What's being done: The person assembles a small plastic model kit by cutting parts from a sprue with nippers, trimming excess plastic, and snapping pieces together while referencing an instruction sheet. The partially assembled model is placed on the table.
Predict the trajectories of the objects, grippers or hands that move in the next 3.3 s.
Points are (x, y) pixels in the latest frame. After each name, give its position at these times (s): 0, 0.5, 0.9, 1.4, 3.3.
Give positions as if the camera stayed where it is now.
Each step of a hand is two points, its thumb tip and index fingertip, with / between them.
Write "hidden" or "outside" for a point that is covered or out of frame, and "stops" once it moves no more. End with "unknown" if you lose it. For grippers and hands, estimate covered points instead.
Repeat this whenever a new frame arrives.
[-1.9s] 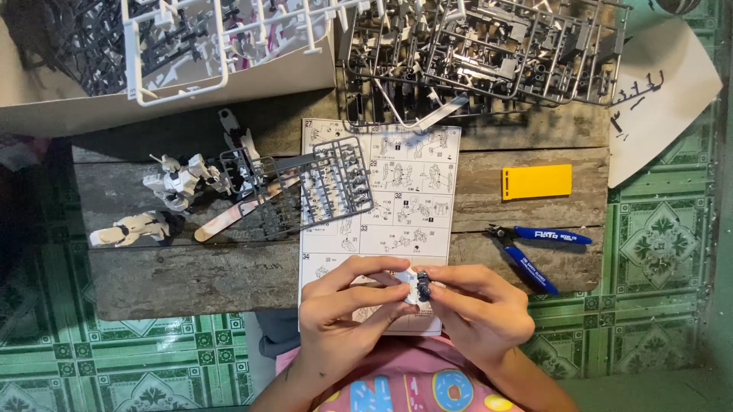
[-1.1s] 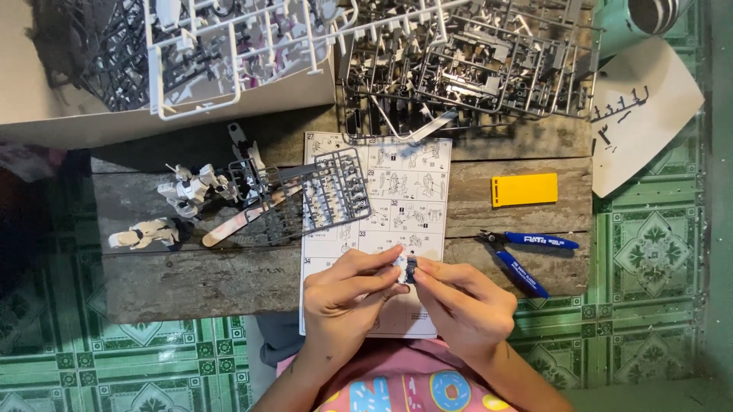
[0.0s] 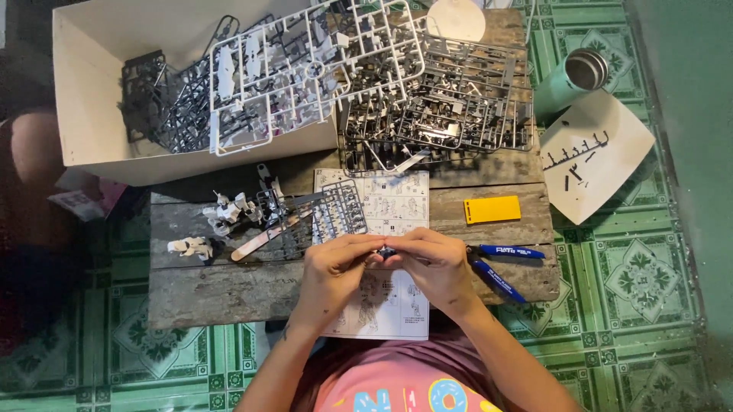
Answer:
left hand: (372, 256)/(386, 242) (379, 265)/(389, 245) (376, 264)/(386, 245) (381, 270)/(386, 247) (644, 368)/(648, 357)
right hand: (388, 258)/(387, 242) (389, 267)/(392, 247) (394, 260)/(388, 247) (395, 261)/(390, 251) outside/(469, 401)

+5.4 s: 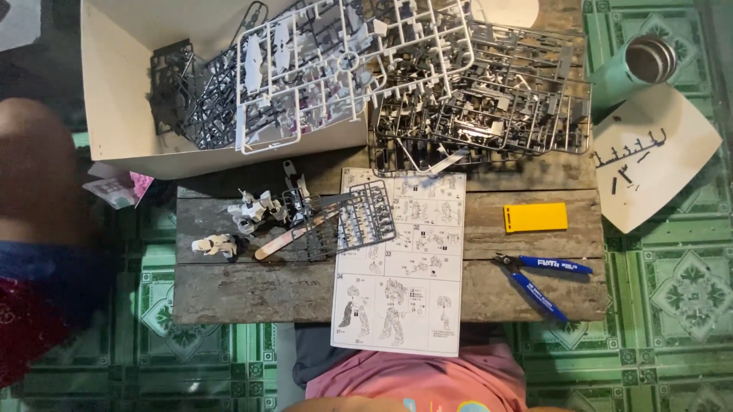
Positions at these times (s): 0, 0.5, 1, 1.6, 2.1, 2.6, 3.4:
small white and dark model subassembly: hidden hidden (441, 411) (424, 378) (420, 368) (423, 318) (430, 349)

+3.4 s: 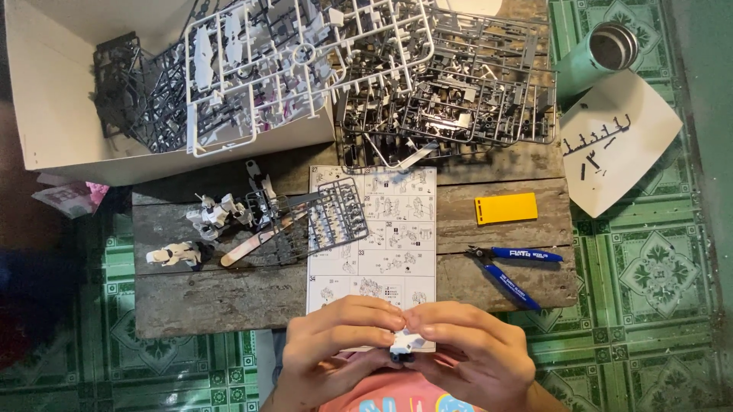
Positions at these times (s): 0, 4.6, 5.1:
small white and dark model subassembly: (404, 344) hidden (406, 363)
left hand: (390, 359)/(391, 341) (404, 388)/(421, 376) (386, 360)/(393, 345)
right hand: (417, 357)/(426, 329) (464, 394)/(436, 377) (412, 370)/(411, 340)

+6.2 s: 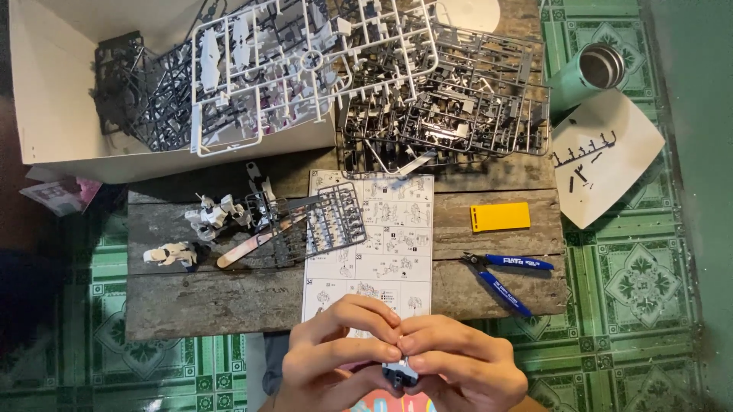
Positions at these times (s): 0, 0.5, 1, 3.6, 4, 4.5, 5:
small white and dark model subassembly: (400, 372) (408, 378) (408, 373) hidden (396, 338) (350, 308) (348, 295)
left hand: (392, 375)/(397, 353) (401, 386)/(399, 359) (392, 376)/(400, 361) (401, 390)/(423, 363) (382, 342)/(397, 322) (329, 317)/(362, 294) (359, 310)/(361, 281)
right hand: (416, 378)/(413, 360) (412, 387)/(418, 368) (427, 372)/(416, 360) (434, 394)/(422, 385) (401, 358)/(404, 327) (425, 319)/(426, 299) (419, 314)/(423, 287)

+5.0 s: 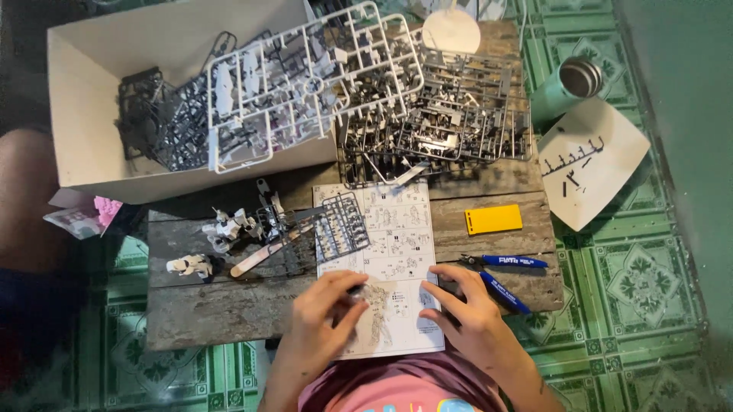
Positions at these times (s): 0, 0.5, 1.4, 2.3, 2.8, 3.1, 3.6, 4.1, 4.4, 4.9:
small white and dark model subassembly: (355, 293) hidden hidden hidden hidden hidden (336, 228) stops
large white plastic sprue: (314, 88) (314, 88) (314, 88) (314, 51) (396, 258) (401, 270) (405, 334) (395, 310) (401, 313) (394, 296)
blue-handled nippers: (502, 274) (502, 274) (502, 274) (502, 274) (502, 274) (502, 274) (502, 274) (502, 274) (496, 267) (486, 317)
small white armor piece: hidden hidden hidden hidden (444, 226) (446, 240) (417, 268) (386, 298) (382, 299) (391, 289)
left hand: (366, 308)/(367, 280) (372, 304)/(374, 262) (349, 295)/(350, 273) (348, 267)/(345, 238) (358, 294)/(361, 270) (330, 298)/(348, 289) (288, 272)/(347, 254) (378, 306)/(383, 292) (373, 297)/(374, 293) (384, 293)/(387, 284)
right hand: (423, 311)/(425, 284) (451, 222)/(452, 197) (437, 84)/(436, 49) (463, 80)/(450, 68) (512, 269)/(500, 251) (509, 285)/(499, 264) (499, 271)/(479, 267) (482, 276)/(497, 230) (485, 282)/(491, 239) (493, 322)/(470, 333)

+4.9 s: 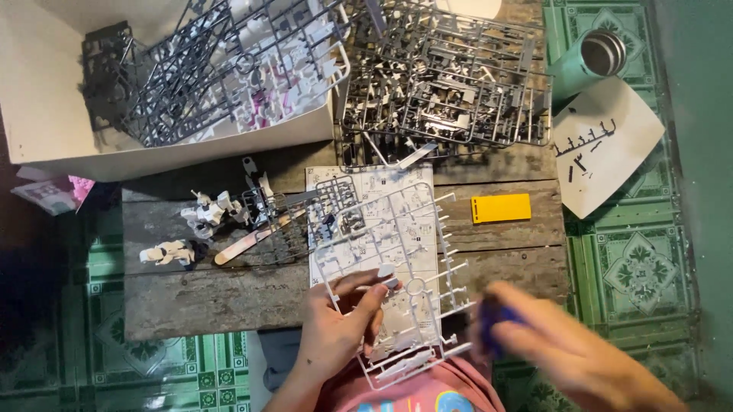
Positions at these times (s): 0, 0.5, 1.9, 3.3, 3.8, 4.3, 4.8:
large white plastic sprue: (392, 288) (394, 286) (414, 286) (409, 296) (410, 297) (440, 300) (447, 290)
blue-handled nippers: (493, 323) (447, 304) (445, 320) (497, 315) (502, 305) (517, 263) (532, 226)
left hand: (382, 288)/(385, 277) (393, 294)/(389, 286) (403, 292)/(412, 299) (374, 284)/(372, 285) (389, 283)/(393, 281) (357, 305)/(353, 249) (333, 296)/(334, 244)
right hand: (501, 329)/(473, 336) (432, 307)/(452, 340) (443, 291)/(423, 335) (475, 332)/(449, 302) (473, 328)/(464, 310) (501, 297)/(485, 282) (518, 266)/(499, 248)

